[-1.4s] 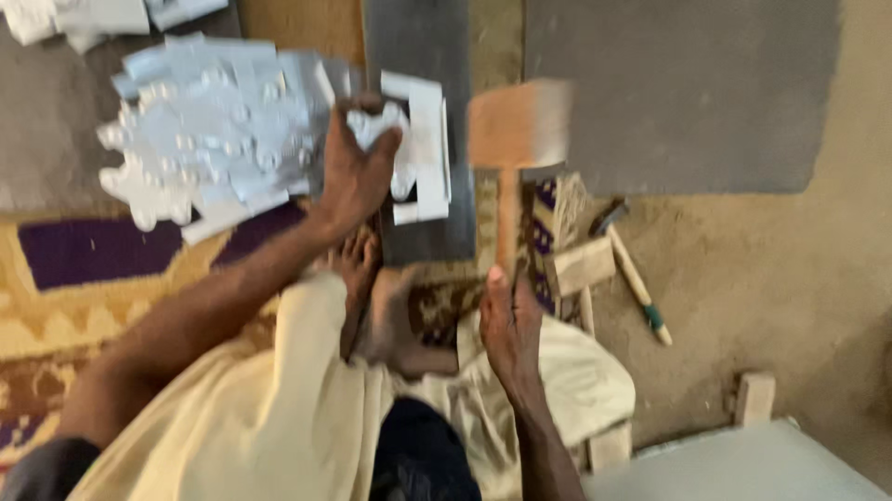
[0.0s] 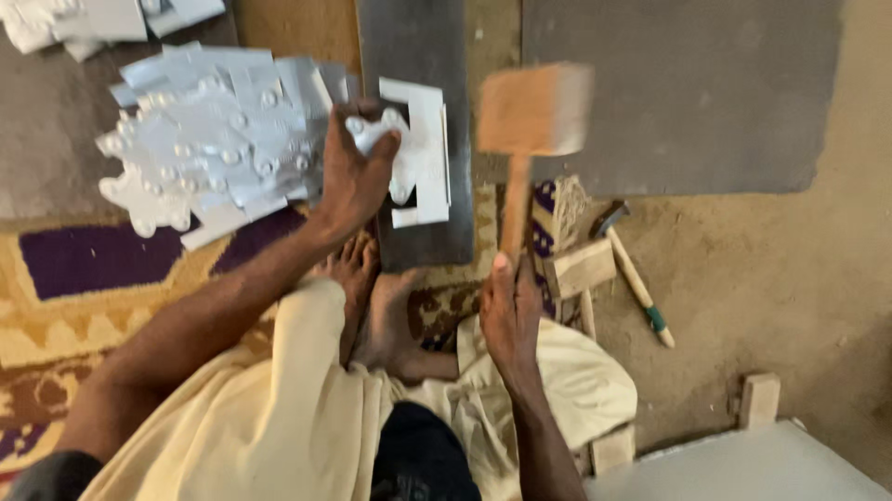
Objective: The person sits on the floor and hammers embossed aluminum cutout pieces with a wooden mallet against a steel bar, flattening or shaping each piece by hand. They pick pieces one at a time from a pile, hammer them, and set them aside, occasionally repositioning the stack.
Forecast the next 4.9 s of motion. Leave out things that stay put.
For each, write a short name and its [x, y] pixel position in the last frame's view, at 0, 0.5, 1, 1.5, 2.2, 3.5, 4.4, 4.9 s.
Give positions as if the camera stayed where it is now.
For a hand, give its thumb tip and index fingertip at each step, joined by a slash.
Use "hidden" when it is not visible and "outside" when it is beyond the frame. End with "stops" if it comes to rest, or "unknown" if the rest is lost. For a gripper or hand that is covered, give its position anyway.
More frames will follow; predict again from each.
wooden mallet: [530, 132] [477, 119] [563, 172] [485, 187] [522, 175] [518, 112] [522, 231] [515, 232]
embossed aluminum cutout: [410, 150] [412, 149] [411, 155] [412, 151] [407, 153] [423, 152] [253, 66] outside
left hand: [394, 135]/[374, 106] [395, 136]/[372, 111] [395, 130]/[372, 102] [395, 142]/[377, 117] [393, 146]/[352, 124] [421, 145]/[370, 103] [243, 55]/[195, 8] [284, 170]/[243, 109]
right hand: [501, 260]/[487, 269] [486, 247]/[491, 248] [506, 289]/[502, 302] [490, 299]/[492, 306] [504, 284]/[486, 299] [510, 238]/[498, 260] [506, 312]/[494, 329] [496, 311]/[489, 330]

